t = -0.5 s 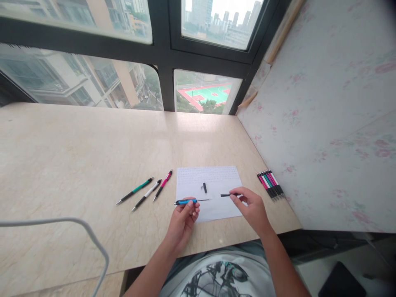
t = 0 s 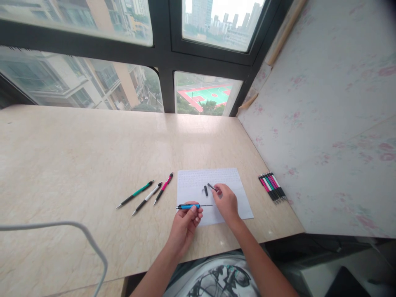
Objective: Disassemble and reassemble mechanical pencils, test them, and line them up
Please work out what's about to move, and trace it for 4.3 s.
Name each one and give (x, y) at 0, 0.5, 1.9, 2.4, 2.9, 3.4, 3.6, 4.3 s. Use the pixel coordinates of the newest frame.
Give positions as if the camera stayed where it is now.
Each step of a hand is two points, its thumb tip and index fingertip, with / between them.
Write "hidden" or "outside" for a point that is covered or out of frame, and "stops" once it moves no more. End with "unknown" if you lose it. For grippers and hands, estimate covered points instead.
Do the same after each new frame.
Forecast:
thin black refill: (207, 205) (208, 209) (208, 205) (208, 210) (216, 207) (220, 195) (222, 193) (216, 193)
right hand: (215, 190)/(214, 189) (214, 209)/(213, 212) (216, 190)/(214, 191) (213, 214)/(208, 214) (228, 210)/(221, 211) (230, 206)/(225, 204) (229, 204)/(226, 202) (221, 199)/(218, 198)

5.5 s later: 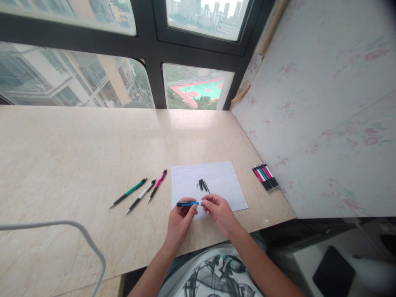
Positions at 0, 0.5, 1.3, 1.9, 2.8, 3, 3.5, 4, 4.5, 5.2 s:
blue pen barrel: (187, 204) (186, 203) (188, 201) (215, 184) (214, 185) (211, 186) (212, 187) (211, 186) (195, 200) (183, 197)
left hand: (198, 205)/(195, 202) (196, 204)/(194, 202) (196, 206)/(193, 201) (196, 205)/(196, 205) (196, 205)/(197, 205) (197, 206)/(197, 205) (202, 212)/(200, 224) (202, 210)/(202, 221) (199, 207)/(201, 205) (186, 199)/(190, 198)
right hand: (204, 201)/(203, 200) (214, 188)/(210, 183) (198, 206)/(196, 207) (221, 192)/(220, 196) (218, 196)/(218, 196) (217, 196)/(217, 196) (203, 212)/(207, 228) (218, 194)/(219, 193) (203, 211)/(203, 213) (211, 189)/(208, 188)

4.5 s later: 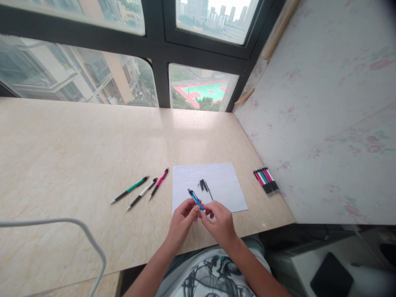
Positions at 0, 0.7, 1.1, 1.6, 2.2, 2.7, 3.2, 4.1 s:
blue pen barrel: (196, 200) (185, 196) (186, 197) (190, 201) (193, 202) (187, 197) (177, 192) (188, 199)
thin black refill: (207, 186) (207, 186) (207, 186) (207, 186) (210, 190) (212, 189) (203, 197) (206, 202)
left hand: (200, 207)/(202, 205) (187, 198)/(191, 197) (188, 198)/(191, 198) (193, 202)/(196, 201) (195, 203)/(198, 202) (190, 199)/(192, 197) (181, 193)/(181, 191) (193, 201)/(193, 198)
right hand: (204, 211)/(203, 212) (211, 190)/(208, 189) (207, 197)/(204, 197) (201, 206)/(199, 207) (214, 199)/(215, 198) (219, 199)/(218, 202) (216, 202)/(213, 203) (218, 192)/(213, 190)

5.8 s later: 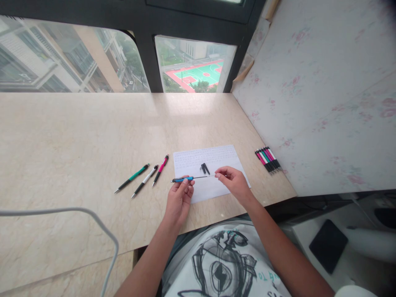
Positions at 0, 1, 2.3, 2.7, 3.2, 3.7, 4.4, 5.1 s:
black front barrel tube: (207, 169) (207, 169) (207, 169) (207, 166) (214, 173) (211, 175) (202, 180) (205, 182)
right hand: (217, 175)/(215, 175) (216, 176)/(215, 176) (217, 168)/(214, 169) (211, 170)/(211, 171) (220, 174)/(218, 173) (218, 175)/(216, 175) (208, 179)/(206, 180) (212, 177)/(213, 191)

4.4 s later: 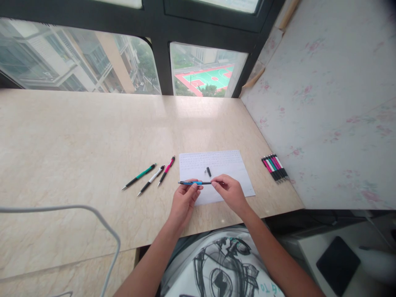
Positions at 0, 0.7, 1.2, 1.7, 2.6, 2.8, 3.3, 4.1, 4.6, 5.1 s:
black rubber grip sleeve: (209, 172) (209, 172) (209, 172) (209, 172) (209, 172) (209, 172) (209, 172) (219, 178) (214, 182) (212, 186)
right hand: (214, 183)/(211, 184) (217, 181)/(218, 195) (214, 185)/(215, 189) (216, 183)/(217, 194) (214, 183)/(216, 193) (215, 181)/(217, 194) (216, 174)/(215, 173) (223, 180)/(221, 178) (218, 184)/(216, 181) (217, 178)/(211, 183)

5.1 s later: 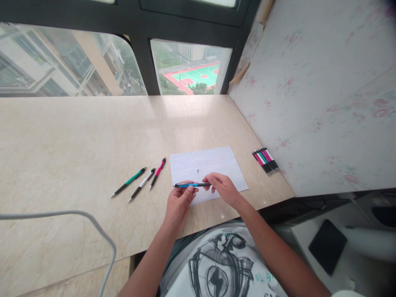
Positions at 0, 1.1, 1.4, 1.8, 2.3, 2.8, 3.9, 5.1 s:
blue pen barrel: (186, 186) (180, 183) (185, 185) (185, 186) (189, 186) (186, 184) (210, 172) (186, 188)
black rubber grip sleeve: (204, 185) (197, 181) (202, 183) (203, 184) (207, 185) (204, 185) (213, 185) (202, 190)
small silver cone tip: (198, 171) (215, 181) (209, 182) (211, 182) (214, 186) (210, 184) hidden hidden
left hand: (193, 187)/(191, 183) (187, 185)/(186, 180) (192, 187)/(191, 182) (193, 187)/(191, 183) (196, 188)/(195, 185) (193, 187)/(192, 183) (199, 190)/(199, 190) (196, 189)/(195, 188)
right hand: (209, 176)/(204, 182) (218, 182)/(216, 180) (212, 183)/(211, 182) (213, 185)/(210, 183) (214, 182)/(213, 192) (210, 188)/(211, 186) (211, 189)/(210, 186) (208, 191)/(209, 197)

